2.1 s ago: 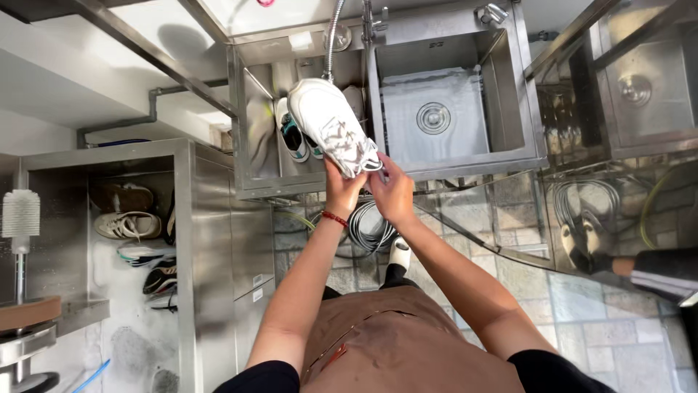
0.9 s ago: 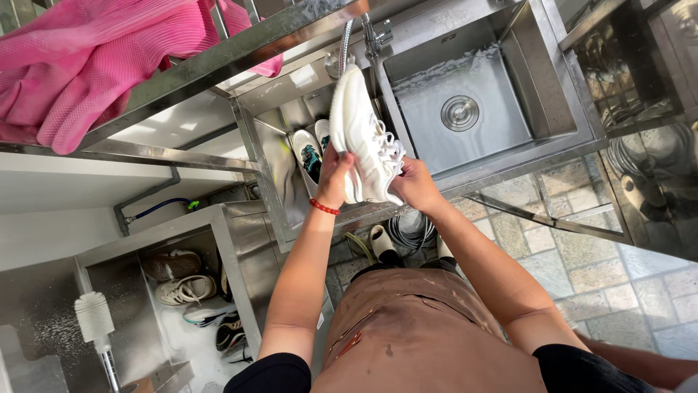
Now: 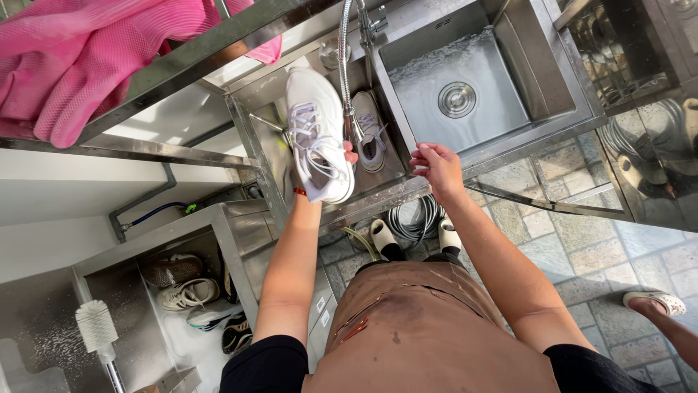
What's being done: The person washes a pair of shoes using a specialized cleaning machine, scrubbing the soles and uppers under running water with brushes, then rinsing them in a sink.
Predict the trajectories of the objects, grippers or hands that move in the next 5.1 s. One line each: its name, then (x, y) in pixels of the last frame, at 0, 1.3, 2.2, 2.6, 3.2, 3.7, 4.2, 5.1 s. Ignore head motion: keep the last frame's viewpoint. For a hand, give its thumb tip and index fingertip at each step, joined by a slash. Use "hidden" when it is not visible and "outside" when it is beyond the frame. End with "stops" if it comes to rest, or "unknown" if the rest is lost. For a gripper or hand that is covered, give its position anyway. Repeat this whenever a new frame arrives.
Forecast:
white sneaker with grey and black sole: (318, 134) (378, 151) (386, 141) (441, 74) (451, 100) (446, 102) (454, 120) (448, 111)
left hand: (302, 136)/(335, 134) (280, 167)/(276, 173) (386, 174)/(363, 137) (447, 103)/(419, 82) (440, 125)/(430, 104) (431, 97)/(441, 95) (436, 118)/(429, 119) (440, 122)/(436, 119)
right hand: (423, 145)/(417, 145) (377, 188)/(376, 168) (455, 174)/(452, 168) (527, 122)/(514, 124) (532, 123)/(522, 127) (519, 117)/(512, 119) (467, 103)/(463, 103) (461, 111)/(460, 94)

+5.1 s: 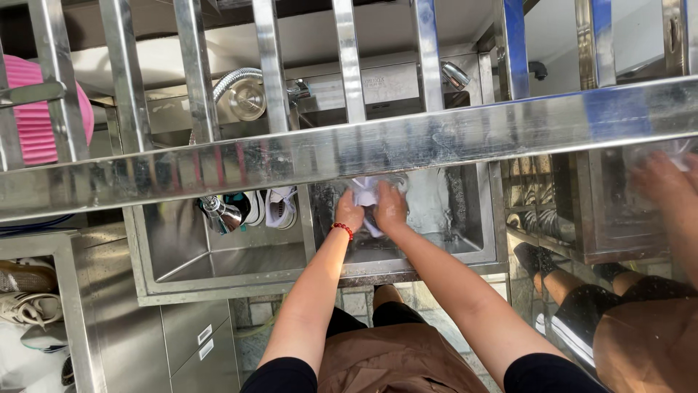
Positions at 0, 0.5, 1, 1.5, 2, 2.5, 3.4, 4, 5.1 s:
white sneaker with grey and black sole: (368, 196) (381, 201) (372, 197) (380, 204) (382, 196) (393, 205) (400, 229) hidden (370, 194)
left hand: (359, 203)/(357, 198) (371, 205)/(366, 199) (361, 199)/(356, 181) (366, 199)/(367, 195) (366, 193)/(366, 176) (375, 200)/(374, 191) (326, 170)/(338, 162) (324, 177)/(335, 169) (342, 175)/(359, 172)
right hand: (378, 204)/(381, 187) (392, 207)/(397, 203) (386, 206)/(387, 203) (385, 216)/(387, 191) (396, 204)/(396, 200) (407, 206)/(412, 206) (409, 187)/(396, 186) (400, 177)/(387, 176) (391, 173)/(376, 176)

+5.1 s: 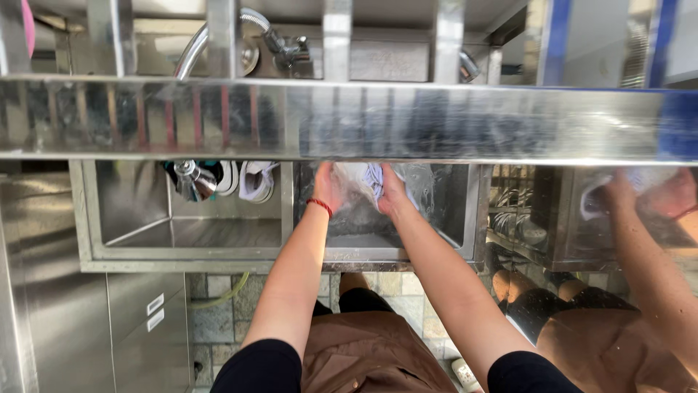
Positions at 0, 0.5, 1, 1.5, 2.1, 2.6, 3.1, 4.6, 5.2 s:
white sneaker with grey and black sole: (358, 181) (386, 182) (399, 185) (370, 192) (378, 171) (413, 145) (436, 146) (398, 182) (448, 159)
left hand: (330, 158)/(349, 157) (385, 193)/(372, 169) (381, 193)/(370, 164) (357, 204)/(342, 188) (356, 194)/(341, 166) (372, 182)/(359, 138) (385, 184)/(367, 134) (377, 238)/(351, 190) (390, 235)/(380, 207)
right hand: (382, 162)/(366, 164) (401, 157)/(385, 161) (419, 155)/(401, 154) (406, 170)/(410, 164) (415, 165)/(417, 164) (459, 156)/(481, 128) (489, 172)/(534, 130) (443, 180)/(452, 150) (415, 178)/(515, 110)

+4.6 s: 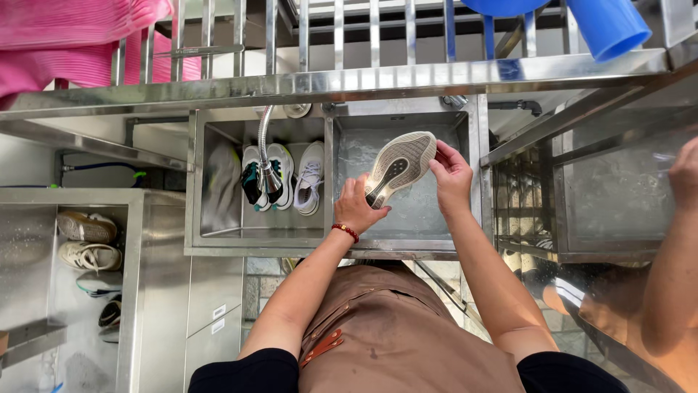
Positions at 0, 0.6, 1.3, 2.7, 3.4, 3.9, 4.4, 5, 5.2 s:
white sneaker with grey and black sole: (400, 166) (424, 139) (359, 179) outside (35, 382) (32, 382) (34, 381) outside outside
left hand: (388, 210)/(369, 174) (395, 201)/(386, 178) (317, 167)/(328, 151) outside outside/(34, 391) outside outside/(34, 388) outside outside
right hand: (430, 161)/(435, 141) (406, 155)/(459, 105) (383, 204)/(386, 158) outside/(40, 383) (37, 384)/(19, 369) (32, 391)/(17, 372) (35, 389)/(19, 371) outside/(13, 388) outside

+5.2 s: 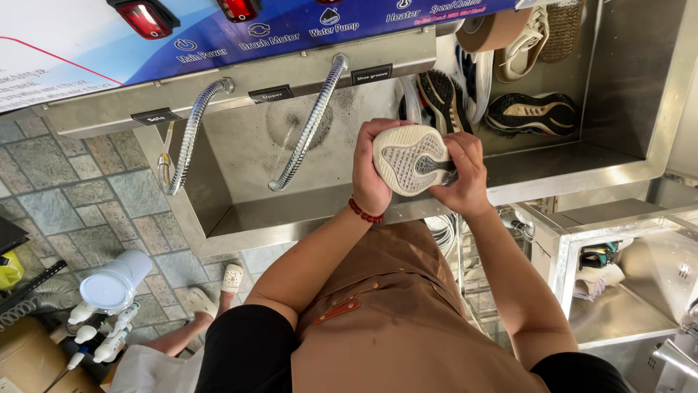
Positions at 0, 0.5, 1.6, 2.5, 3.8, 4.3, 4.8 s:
white sneaker with grey and black sole: (414, 159) (400, 113) (399, 114) (414, 202) (441, 246) (425, 226) (432, 223)
left hand: (364, 140)/(394, 131) (356, 83)/(368, 82) (354, 83)/(365, 82) (355, 185)/(399, 170) (399, 284)/(399, 209) (355, 199)/(378, 171) (326, 181)/(345, 169)
right hand: (426, 179)/(441, 142) (410, 150)/(428, 108) (409, 156)/(428, 111) (426, 209)/(449, 178) (470, 271)/(483, 215) (456, 262)/(482, 212) (471, 271)/(539, 205)

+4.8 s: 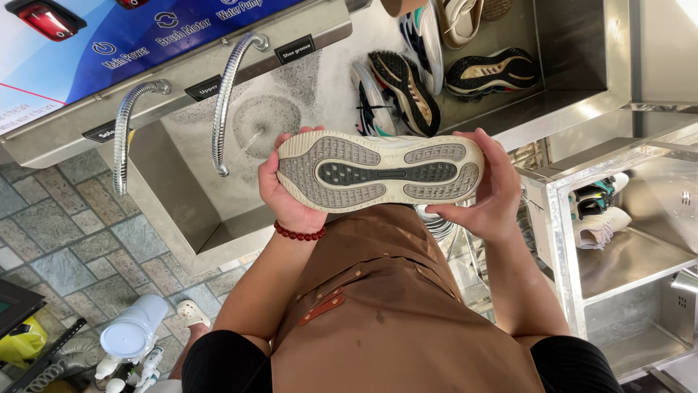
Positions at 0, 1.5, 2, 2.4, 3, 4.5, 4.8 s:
white sneaker with grey and black sole: (380, 171) (351, 152) (352, 136) (337, 96) (334, 97) (350, 89) (348, 89)
left hand: (273, 154)/(287, 138) (347, 171)/(299, 121) (299, 117)/(317, 97) (286, 73)/(304, 69) (284, 79)/(299, 76) (309, 59)/(320, 58) (306, 62)/(320, 63)
right hand: (428, 211)/(474, 129) (355, 214)/(398, 144) (379, 187)/(391, 118) (348, 146)/(366, 79) (339, 140)/(358, 75) (342, 128)/(376, 69) (348, 135)/(382, 75)

